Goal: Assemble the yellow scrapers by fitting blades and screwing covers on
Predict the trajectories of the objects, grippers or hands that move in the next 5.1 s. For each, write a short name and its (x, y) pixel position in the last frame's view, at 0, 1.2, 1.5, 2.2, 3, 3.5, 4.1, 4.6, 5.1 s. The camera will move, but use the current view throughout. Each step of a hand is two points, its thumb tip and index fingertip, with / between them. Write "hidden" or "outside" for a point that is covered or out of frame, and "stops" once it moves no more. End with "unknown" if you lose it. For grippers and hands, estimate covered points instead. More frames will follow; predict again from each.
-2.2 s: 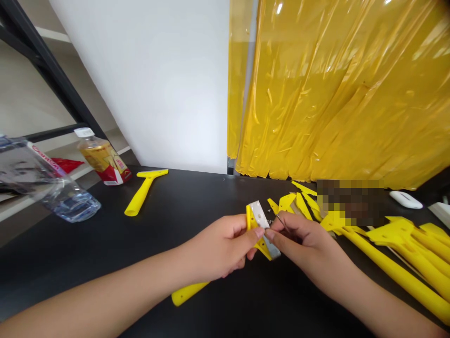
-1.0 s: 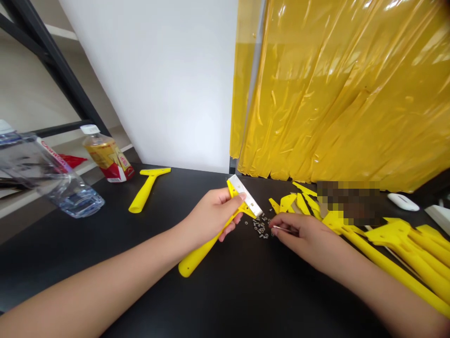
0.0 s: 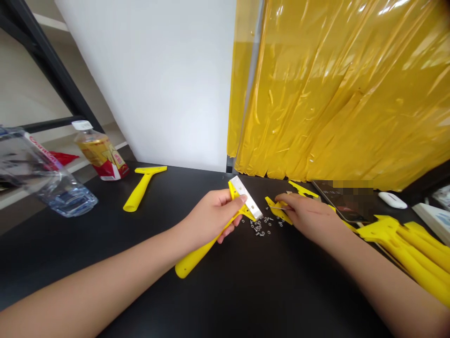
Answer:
yellow scraper handle: (213, 238) (222, 258) (221, 253) (224, 262) (213, 275) (184, 235) (229, 253) (222, 250) (221, 249)
metal scraper blade: (246, 197) (243, 191) (240, 191) (257, 202) (260, 205) (268, 210) (262, 205) (253, 197) (250, 195)
yellow scraper cover plate: (283, 205) (258, 210) (261, 209) (255, 207) (257, 213) (268, 220) (264, 212) (253, 205) (249, 203)
small screwdriver: (288, 209) (303, 215) (310, 218) (297, 221) (296, 221) (309, 227) (310, 220) (280, 235) (273, 237)
left hand: (248, 196)/(237, 215) (254, 209)/(252, 230) (253, 205)/(252, 221) (261, 209)/(255, 229) (261, 217)/(254, 237) (251, 228)/(255, 215) (265, 214)/(261, 227) (257, 206)/(248, 227) (255, 204)/(245, 220)
right hand: (286, 206)/(277, 203) (275, 217)/(277, 223) (279, 218)/(281, 223) (269, 219)/(272, 224) (270, 220)/(271, 228) (269, 224)/(278, 242) (274, 216)/(273, 230) (275, 235)/(270, 232) (274, 234)/(271, 238)

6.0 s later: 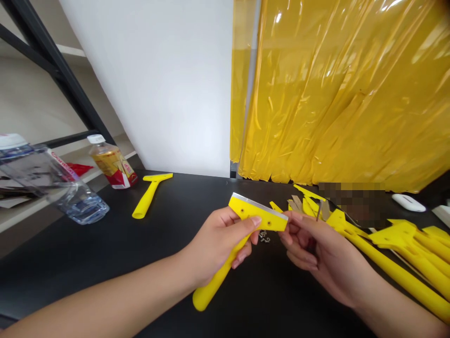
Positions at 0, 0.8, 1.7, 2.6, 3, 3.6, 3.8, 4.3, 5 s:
yellow scraper handle: (229, 260) (228, 256) (221, 242) (221, 246) stops
metal scraper blade: (260, 206) (259, 205) (240, 187) (242, 192) stops
yellow scraper cover plate: (257, 215) (256, 214) (239, 195) (241, 199) stops
small screwdriver: (316, 218) (316, 219) (300, 203) (291, 220) (296, 221) (294, 219) (295, 219) (302, 214) (298, 214)
left hand: (262, 215)/(255, 234) (261, 214)/(255, 231) (243, 195)/(241, 215) (247, 200)/(242, 219) stops
right hand: (289, 214)/(283, 234) (289, 220)/(288, 240) (298, 209)/(297, 202) (277, 225)/(277, 229) (282, 225)/(283, 229) (281, 223)/(283, 228) (281, 224)/(282, 229) (288, 218)/(291, 224) (286, 212)/(292, 222)

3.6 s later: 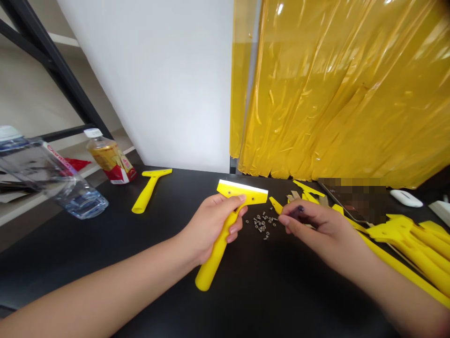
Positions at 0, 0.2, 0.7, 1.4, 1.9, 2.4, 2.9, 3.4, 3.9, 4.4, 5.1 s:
yellow scraper handle: (221, 240) (221, 240) (221, 240) (221, 241) (223, 248) (226, 256) stops
metal scraper blade: (243, 186) (244, 186) (244, 186) (245, 187) (251, 197) (262, 211) (263, 213) (262, 212) (264, 214) (262, 213) (259, 211)
yellow scraper cover plate: (243, 193) (242, 194) (242, 193) (243, 194) (249, 205) (259, 218) (259, 220) (259, 221) (260, 221) (259, 219) (256, 217)
small screwdriver: (294, 213) (294, 213) (302, 209) (297, 209) (314, 207) (310, 206) (312, 206) (310, 208) (309, 209) (305, 208) (307, 218)
small silver screw: hidden hidden (285, 224) (286, 224) (273, 228) (269, 226) (270, 228) (269, 229) (270, 229) (267, 226) (266, 226)
left hand: (248, 195)/(243, 211) (248, 195)/(242, 213) (247, 196)/(243, 212) (248, 196)/(243, 214) (256, 207)/(246, 224) (264, 221)/(256, 239) (265, 224)/(256, 237) (264, 223)/(254, 238) (266, 225)/(256, 239) (263, 224)/(258, 235) (259, 222)/(253, 234)
right hand: (281, 218)/(282, 223) (281, 218)/(281, 223) (287, 213)/(290, 219) (286, 207)/(291, 216) (315, 196)/(314, 201) (313, 196)/(311, 201) (315, 197)/(313, 202) (312, 198)/(311, 205) (308, 203)/(307, 205) (308, 205)/(304, 206) (306, 216)/(303, 215)

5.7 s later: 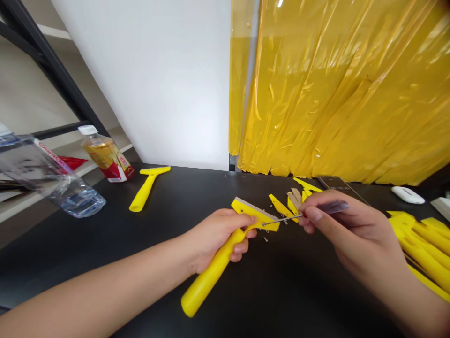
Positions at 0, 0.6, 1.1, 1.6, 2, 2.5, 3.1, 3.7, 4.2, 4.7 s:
yellow scraper handle: (222, 257) (222, 258) (218, 248) (210, 227) (220, 200) (223, 202) (224, 203) (225, 207) (219, 193) (222, 197)
metal scraper blade: (258, 209) (258, 210) (248, 197) (237, 178) (235, 178) (239, 181) (241, 182) (242, 184) (232, 173) (241, 177)
yellow scraper cover plate: (255, 215) (254, 216) (246, 204) (234, 186) (233, 186) (236, 189) (237, 190) (239, 192) (229, 178) (238, 184)
small screwdriver: (308, 214) (304, 229) (293, 222) (282, 215) (281, 213) (282, 217) (282, 219) (277, 223) (280, 219) (276, 234)
small silver screw: (264, 224) (265, 225) (257, 212) (244, 192) (244, 192) (246, 195) (247, 196) (248, 197) hidden hidden
left hand: (259, 220)/(252, 232) (261, 220)/(253, 233) (254, 209)/(243, 226) (240, 192)/(227, 216) (239, 193)/(225, 217) (241, 194)/(227, 216) (243, 196)/(225, 216) (244, 199)/(228, 217) (233, 186)/(224, 203) (236, 188)/(236, 194)
right hand: (306, 213)/(303, 212) (300, 235)/(295, 231) (298, 235)/(298, 226) (286, 228)/(285, 219) (287, 225)/(289, 218) (286, 227)/(291, 222) (286, 227)/(290, 221) (277, 231)/(286, 245) (282, 227)/(276, 232) (274, 235)/(271, 236)

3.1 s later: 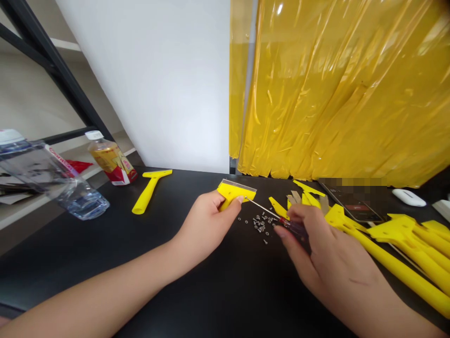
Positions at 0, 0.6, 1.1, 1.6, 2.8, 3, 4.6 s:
yellow scraper handle: (224, 206) (225, 209) (219, 195) (222, 199) (240, 258) (238, 256) (217, 226)
metal scraper blade: (240, 185) (241, 187) (232, 176) (240, 180) (288, 233) (287, 233) (240, 183)
yellow scraper cover plate: (236, 192) (238, 194) (229, 181) (237, 187) (281, 240) (281, 240) (238, 189)
small screwdriver: (281, 221) (275, 225) (279, 221) (276, 236) (282, 212) (280, 214) hidden
small silver screw: (246, 198) (247, 199) hidden hidden (288, 255) (286, 254) (245, 193)
left hand: (242, 198)/(225, 218) (243, 201)/(228, 219) (233, 189)/(224, 205) (236, 191)/(235, 197) (275, 237)/(273, 252) (273, 235)/(269, 249) (236, 190)/(231, 195)
right hand: (284, 229)/(288, 223) (276, 233)/(285, 247) (281, 229)/(276, 234) (274, 237)/(271, 238) (279, 220)/(268, 228) (281, 219)/(265, 225) unknown

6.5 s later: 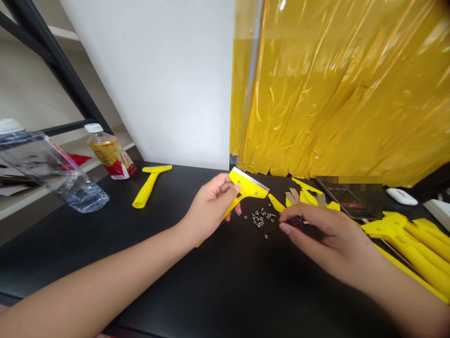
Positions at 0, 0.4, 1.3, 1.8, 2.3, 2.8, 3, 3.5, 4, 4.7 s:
yellow scraper handle: (228, 211) (229, 212) (229, 212) (225, 224) (229, 246) (228, 244) (228, 245) (229, 244) (228, 246) (230, 251)
metal scraper blade: (251, 178) (253, 180) (254, 181) (258, 192) (273, 228) (271, 223) (271, 224) (272, 226) (273, 229) (277, 238)
yellow scraper cover plate: (248, 186) (250, 188) (251, 189) (254, 199) (267, 233) (266, 228) (266, 228) (267, 231) (268, 234) (270, 242)
small screwdriver: (291, 223) (292, 224) (293, 224) (295, 222) (301, 218) (303, 224) (301, 223) (301, 223) (298, 223) (296, 222)
small silver screw: (256, 192) (257, 193) (258, 195) (260, 206) (271, 241) (270, 235) (271, 236) (271, 240) (273, 243) (275, 252)
small silver screw: (266, 237) (269, 241) (267, 238) (266, 230) (271, 223) (268, 233) (268, 233) (265, 232) (265, 232) (261, 227)
left hand: (244, 186)/(243, 187) (245, 188)/(242, 192) (245, 189)/(242, 193) (251, 196)/(247, 202) (262, 229)/(261, 231) (260, 224)/(257, 226) (261, 224)/(258, 227) (261, 227)/(261, 229) (261, 230)/(263, 231) (266, 234)/(264, 239)
right hand: (286, 229)/(282, 225) (286, 231)/(281, 229) (287, 229)/(282, 227) (296, 225)/(292, 220) (306, 217)/(303, 212) (304, 219)/(303, 217) (303, 219)/(302, 219) (304, 219)/(302, 217) (301, 222)/(299, 217) (299, 224)/(296, 217)

